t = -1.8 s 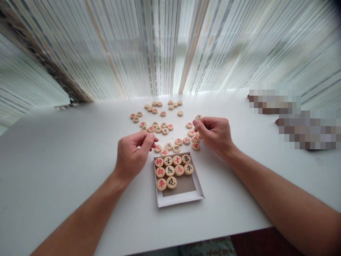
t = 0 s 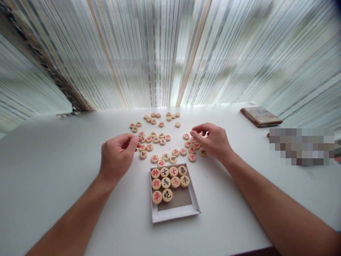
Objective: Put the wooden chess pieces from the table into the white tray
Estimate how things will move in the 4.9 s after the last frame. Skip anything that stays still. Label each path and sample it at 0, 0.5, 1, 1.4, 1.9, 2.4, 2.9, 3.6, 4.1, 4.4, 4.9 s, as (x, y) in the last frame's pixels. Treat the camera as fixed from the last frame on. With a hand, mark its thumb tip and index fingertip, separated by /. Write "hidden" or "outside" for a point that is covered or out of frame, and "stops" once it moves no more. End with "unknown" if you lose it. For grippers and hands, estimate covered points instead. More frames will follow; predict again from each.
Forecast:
wooden chess piece with red cannon character: (186, 137) (185, 137) (183, 141) (170, 157) (167, 157) (167, 158) (168, 160) (168, 158) (169, 152) (169, 153) (173, 157)
left hand: (138, 137)/(141, 143) (150, 144)/(152, 152) (154, 147)/(157, 154) (165, 154)/(171, 161) (170, 161)/(170, 157) (172, 164)/(170, 160) (170, 161)/(172, 161) (173, 162)/(174, 155) (176, 165)/(172, 148) (177, 165)/(173, 146) (172, 166)/(178, 155)
right hand: (192, 132)/(192, 133) (184, 136)/(187, 137) (181, 141)/(182, 141) (170, 163)/(164, 157) (169, 163)/(165, 151) (165, 169)/(165, 159) (167, 171)/(169, 158) (168, 164)/(169, 156) (170, 156)/(167, 147) (169, 160)/(165, 148) (167, 168)/(172, 159)

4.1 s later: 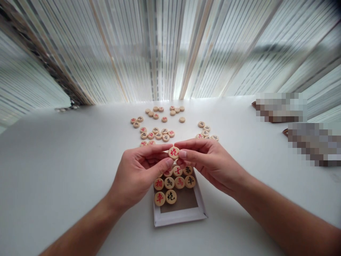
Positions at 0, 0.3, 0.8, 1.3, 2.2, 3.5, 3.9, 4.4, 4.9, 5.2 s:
wooden chess piece with red cannon character: (174, 152) (174, 153) (179, 158) (175, 156) (180, 160) (174, 155) stops
left hand: (181, 166)/(177, 146) (182, 165)/(178, 144) (177, 166)/(184, 154) (182, 168)/(180, 149) (180, 175)/(186, 155) (181, 167)/(177, 149) (175, 157)/(176, 150) (175, 157)/(174, 149) (183, 168)/(177, 148) (181, 159)/(180, 146)
right hand: (175, 156)/(171, 145) (173, 160)/(169, 145) (171, 170)/(177, 159) (174, 159)/(170, 153) (171, 170)/(182, 167) (174, 162)/(172, 154) (173, 162)/(173, 153) (173, 159)/(172, 148) (174, 155)/(171, 147) (178, 151)/(173, 148)

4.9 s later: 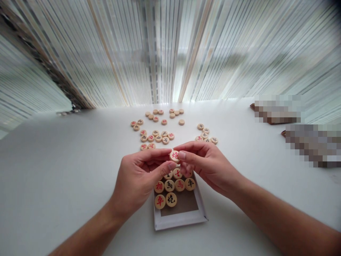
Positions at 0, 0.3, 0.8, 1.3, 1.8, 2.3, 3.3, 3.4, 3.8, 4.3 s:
wooden chess piece with red cannon character: (175, 156) (174, 156) (174, 157) (175, 159) (175, 161) (178, 163) (177, 160) (177, 160) (179, 160) (178, 163)
left hand: (182, 171)/(176, 151) (180, 162)/(179, 149) (175, 157)/(177, 153) (175, 167)/(183, 159) (180, 169)/(184, 155) (178, 171)/(184, 154) (173, 165)/(181, 153) (174, 166)/(180, 151) (178, 169)/(182, 153) (179, 171)/(183, 156)
right hand: (173, 158)/(170, 150) (177, 154)/(172, 151) (173, 163)/(172, 159) (171, 164)/(178, 166) (171, 167)/(177, 162) (171, 171)/(179, 163) (174, 166)/(178, 166) (174, 163)/(179, 165) (174, 172)/(175, 161) (174, 166)/(179, 170)

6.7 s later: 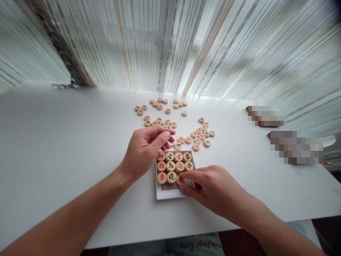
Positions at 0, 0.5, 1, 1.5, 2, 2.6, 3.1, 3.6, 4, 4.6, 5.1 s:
left hand: (172, 133)/(176, 135) (172, 133)/(176, 135) (169, 130)/(173, 132) (157, 122)/(161, 125) (155, 122)/(156, 125) (153, 122)/(156, 124) (152, 121)/(156, 124) (150, 117)/(151, 117) (165, 143)/(169, 142) (168, 144)/(167, 138) (165, 142)/(165, 136)
right hand: (183, 183)/(182, 186) (183, 179)/(180, 184) (188, 165)/(188, 168) (200, 117)/(197, 122) (208, 113)/(203, 118) (207, 115)/(203, 121) (205, 117)/(201, 123) (201, 121)/(198, 127) (191, 128)/(190, 132) (181, 145)/(170, 148) (174, 149)/(166, 148)

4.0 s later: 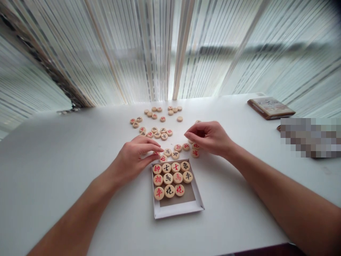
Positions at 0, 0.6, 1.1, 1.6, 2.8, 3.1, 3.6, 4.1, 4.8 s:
wooden chess piece with red cannon character: (163, 159) (169, 158) (168, 158) (167, 156) (172, 152) (171, 152) (172, 153) (172, 152) (171, 149)
left hand: (160, 156)/(164, 153) (165, 155)/(163, 148) (162, 153)/(161, 146) (156, 142)/(158, 144) (171, 151)/(173, 151) (170, 151)/(174, 148) (171, 154)/(175, 155) (172, 151)/(174, 150) (177, 155)/(174, 144)
right hand: (186, 135)/(186, 140) (178, 154)/(167, 159) (171, 159)/(163, 160) (170, 156)/(164, 158) (170, 154)/(170, 148) (171, 152)/(171, 148) (168, 160)/(174, 153) (170, 151)/(171, 151) (170, 155)/(165, 144)

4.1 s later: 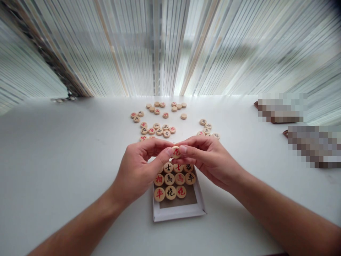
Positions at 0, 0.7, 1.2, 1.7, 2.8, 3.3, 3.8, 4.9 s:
left hand: (177, 150)/(179, 149) (184, 155)/(180, 142) (180, 162)/(185, 146) (177, 162)/(184, 150) (175, 158)/(181, 144) (174, 156)/(179, 147) (176, 157)/(176, 144) (177, 149)/(177, 140)
right hand: (177, 151)/(176, 150) (176, 155)/(170, 142) (174, 168)/(179, 154) (177, 154)/(180, 159) (177, 156)/(174, 155) (177, 156)/(175, 151) (177, 161)/(174, 141) (180, 149)/(176, 144)

